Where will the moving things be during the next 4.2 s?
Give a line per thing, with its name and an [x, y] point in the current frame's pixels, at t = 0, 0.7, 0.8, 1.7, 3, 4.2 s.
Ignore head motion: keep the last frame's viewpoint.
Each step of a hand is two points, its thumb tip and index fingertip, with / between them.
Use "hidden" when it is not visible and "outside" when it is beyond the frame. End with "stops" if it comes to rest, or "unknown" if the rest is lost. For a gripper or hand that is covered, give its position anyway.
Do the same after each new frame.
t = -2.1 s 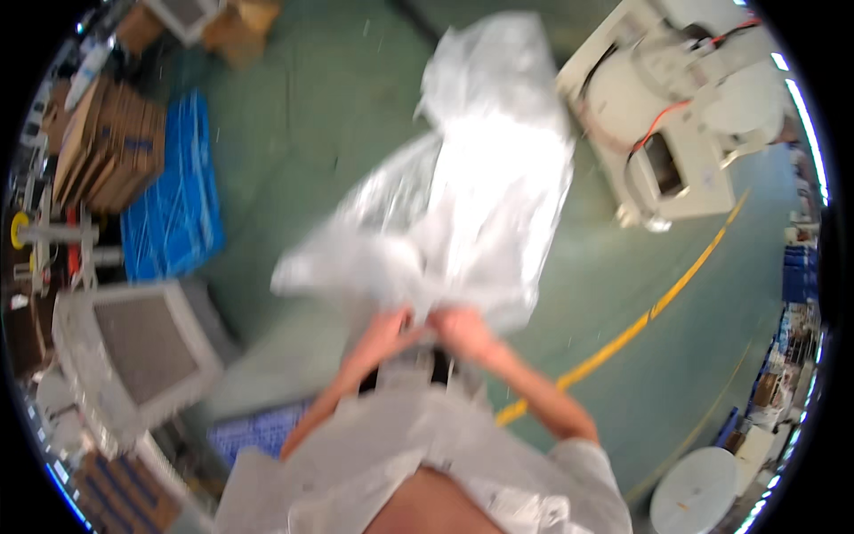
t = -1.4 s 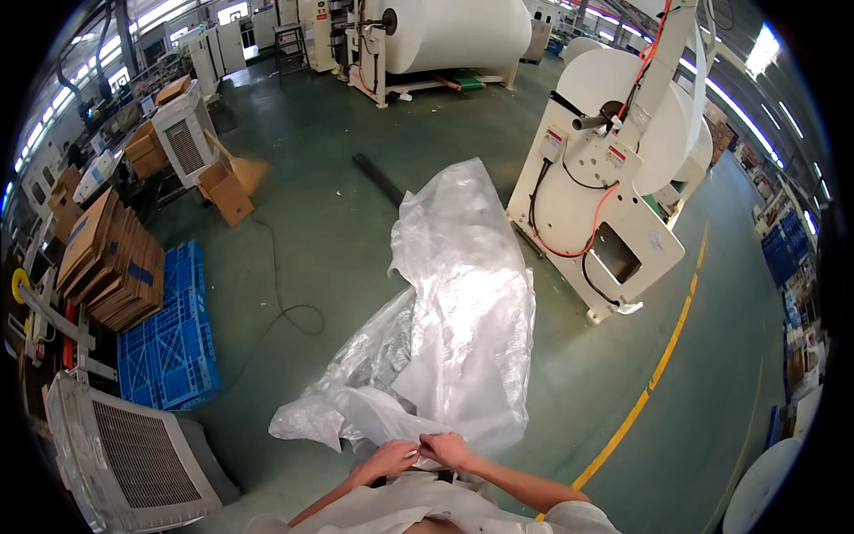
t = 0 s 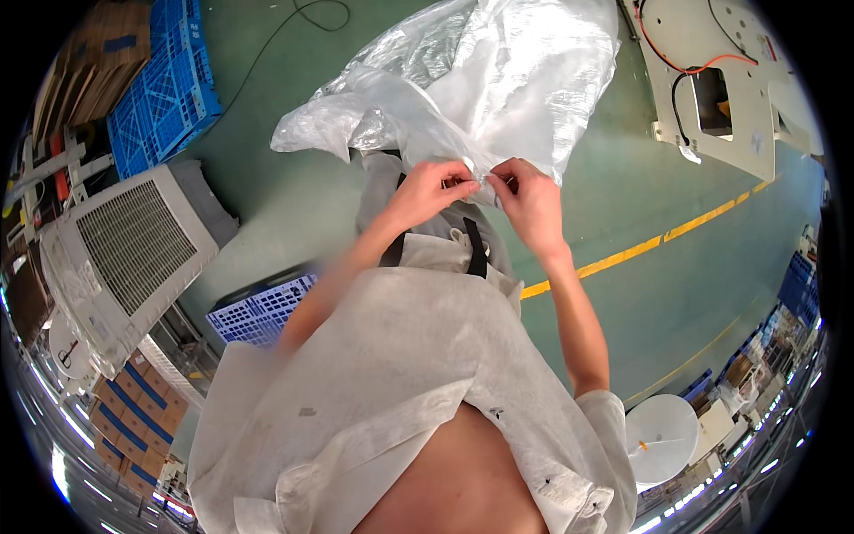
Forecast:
large clear plastic sheet: [487, 80] [491, 104] [490, 103] [492, 111] [491, 114] [499, 99]
left hand: [474, 186]/[470, 186] [462, 209]/[452, 206] [461, 207]/[451, 204] [463, 209]/[453, 208] [465, 219]/[454, 217] [413, 140]/[414, 159]
right hand: [495, 179]/[499, 175] [473, 203]/[483, 197] [474, 198]/[484, 191] [484, 202]/[494, 202] [480, 217]/[492, 216] [529, 210]/[523, 201]

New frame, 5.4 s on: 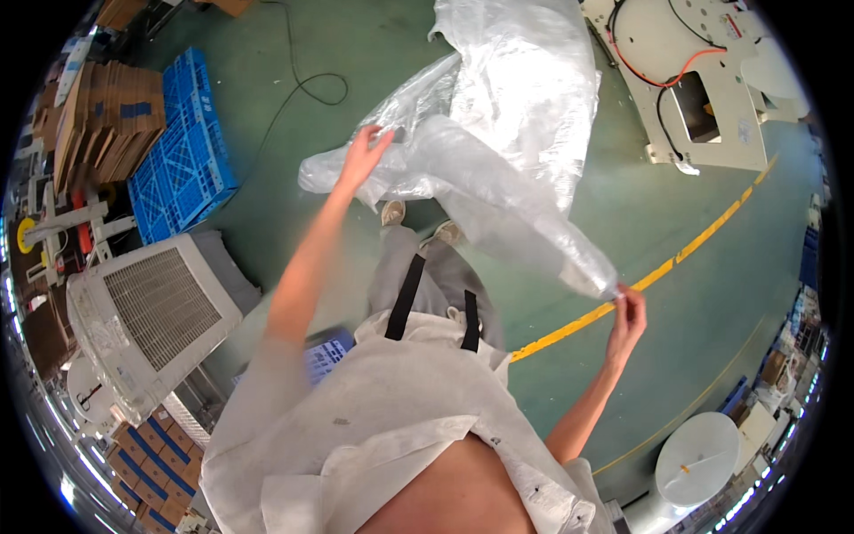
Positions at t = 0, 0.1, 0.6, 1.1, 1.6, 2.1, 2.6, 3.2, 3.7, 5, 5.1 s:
large clear plastic sheet: [494, 140] [496, 149] [493, 149] [455, 56] [463, 123] [628, 217] [467, 246] [375, 89] [375, 89] hidden hidden
left hand: [393, 137]/[380, 131] [408, 118]/[391, 116] [454, 162]/[453, 159] [536, 189]/[542, 162] [539, 266]/[552, 218] [617, 143]/[629, 130] [371, 310]/[379, 295] [240, 136]/[244, 122] [238, 110]/[239, 114] outside outside
right hand: [621, 298]/[621, 292] [598, 324]/[598, 320] [566, 377]/[567, 374] [542, 127]/[541, 139] [599, 198]/[610, 191] unknown

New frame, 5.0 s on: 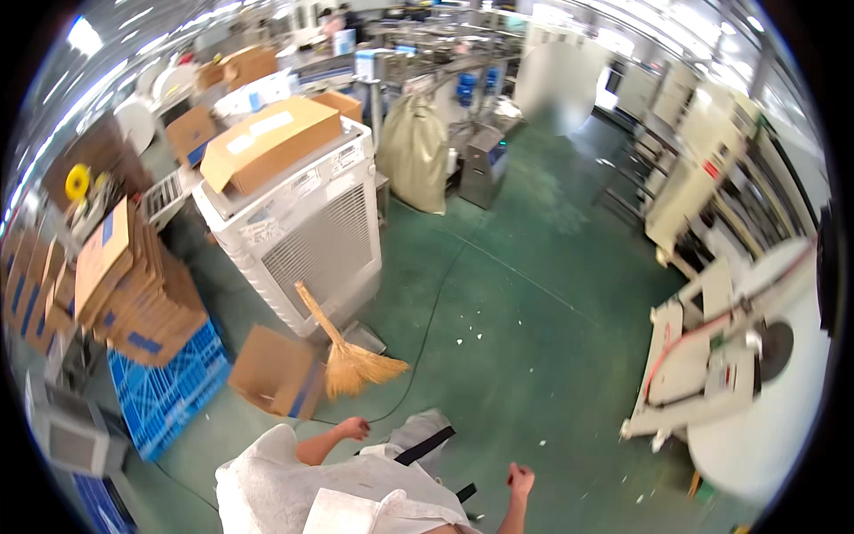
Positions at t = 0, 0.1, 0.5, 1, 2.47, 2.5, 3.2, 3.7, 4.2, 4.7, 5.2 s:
large roll of white fabric: [767, 380] [767, 380] [767, 380] [767, 380] [764, 295] [763, 294] [764, 305] [774, 304] [770, 309] [762, 325] [750, 319]
left hand: [367, 437]/[367, 436] [367, 436]/[365, 438] [517, 295]/[512, 301] [566, 260]/[562, 262] [711, 251]/[711, 253] [713, 252]/[713, 255] [723, 283]/[729, 288] [717, 289]/[715, 290] [709, 278]/[706, 280] [701, 264]/[698, 265] [719, 273]/[718, 277]
right hand: [509, 466]/[512, 468] [541, 416]/[546, 412] [570, 398]/[571, 400] [625, 308]/[626, 309] [767, 261]/[771, 259] [765, 262]/[770, 259] [736, 273]/[743, 273] [758, 265]/[761, 263] [745, 274]/[747, 274] [726, 293]/[724, 295] [723, 289]/[717, 295]

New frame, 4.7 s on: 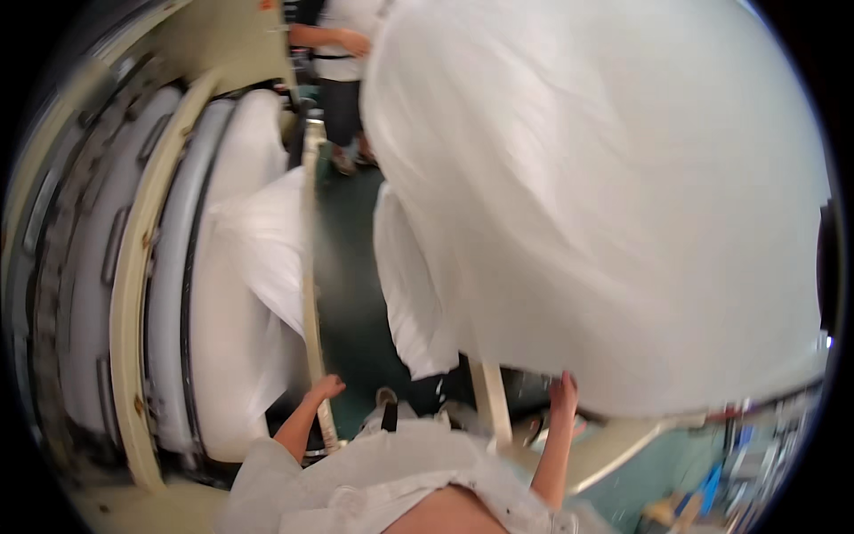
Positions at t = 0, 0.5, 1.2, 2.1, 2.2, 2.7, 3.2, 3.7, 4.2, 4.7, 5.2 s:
large roll of white fabric: [600, 214] [586, 261] [614, 301] [621, 339] [620, 341] [623, 348] [624, 359] [631, 366] [680, 314] [699, 279] [651, 263]
left hand: [346, 388]/[341, 387] [455, 384]/[453, 376] [577, 395]/[578, 390] [564, 406]/[566, 400] [565, 409]/[569, 400] [588, 399]/[586, 387] [577, 404]/[576, 397] [568, 402]/[565, 397] [565, 407]/[569, 397] [730, 480]/[728, 488] [713, 479]/[714, 487]
right hand: [565, 374]/[563, 374] [549, 383]/[548, 385] [518, 404]/[527, 389] [597, 401]/[600, 394] [594, 402]/[599, 394] [596, 400]/[595, 391] [591, 404]/[588, 392] [605, 409]/[621, 390] [595, 405]/[605, 394] [595, 408]/[602, 393] [573, 402]/[584, 383]

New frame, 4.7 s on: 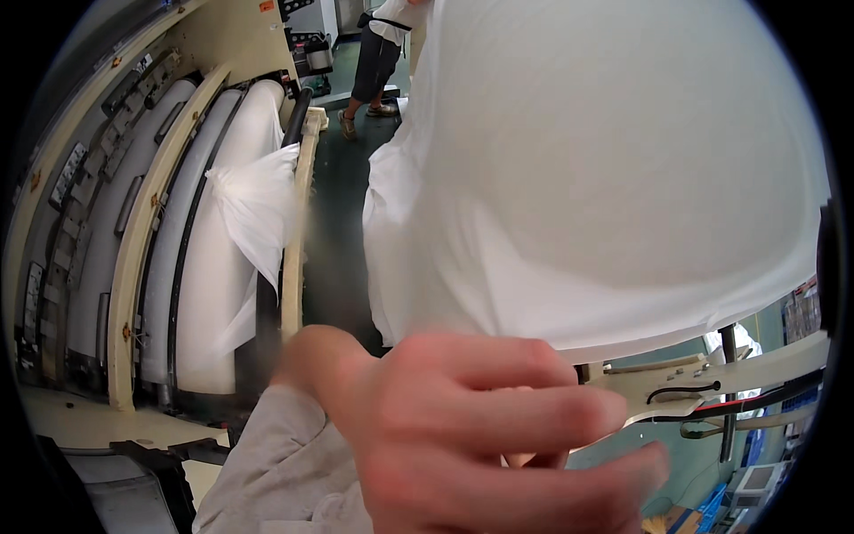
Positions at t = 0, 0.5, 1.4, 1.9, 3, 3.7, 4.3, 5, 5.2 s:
large roll of white fabric: [614, 174] [557, 172] [528, 140] [549, 126] [504, 145] stops
left hand: [616, 474]/[597, 494] [538, 441]/[511, 455] [529, 348]/[523, 322] [505, 336]/[502, 327] [364, 384]/[358, 380] [352, 421]/[354, 425] [347, 436]/[350, 440] [339, 373]/[339, 374] [331, 369]/[334, 370]
right hand: [491, 347]/[502, 330] [486, 349]/[506, 331] [485, 346]/[508, 327] [476, 338]/[506, 315] [428, 356]/[433, 330] [368, 397]/[364, 374] [349, 423]/[342, 404] [378, 319]/[378, 306] [413, 336]/[417, 327]

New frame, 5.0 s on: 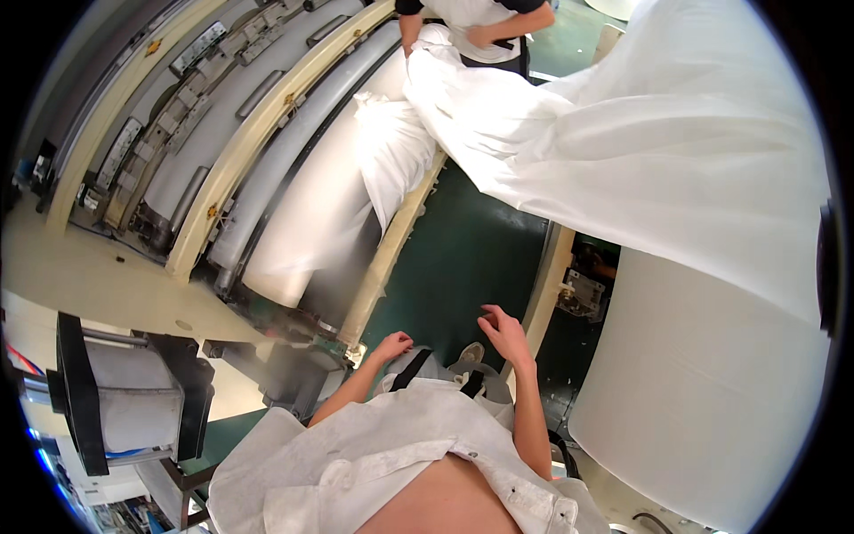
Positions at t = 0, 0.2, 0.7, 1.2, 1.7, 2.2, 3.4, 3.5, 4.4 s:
large roll of white fabric: [701, 280] [701, 280] [701, 280] [701, 280] [701, 280] [701, 280] [701, 280] [701, 280] [703, 367]
left hand: [412, 340]/[412, 340] [408, 333]/[409, 334] [415, 346]/[416, 347] [431, 348]/[431, 348] [426, 341]/[425, 342] [427, 343]/[427, 344] [425, 339]/[425, 339] [424, 338]/[424, 338] [620, 294]/[640, 269]
right hand: [483, 323]/[489, 310] [499, 348]/[506, 341] [513, 377]/[512, 379] [504, 353]/[504, 353] [504, 354]/[504, 355] [503, 354]/[503, 354] [500, 351]/[502, 350] [509, 341]/[512, 342] [578, 280]/[590, 275]

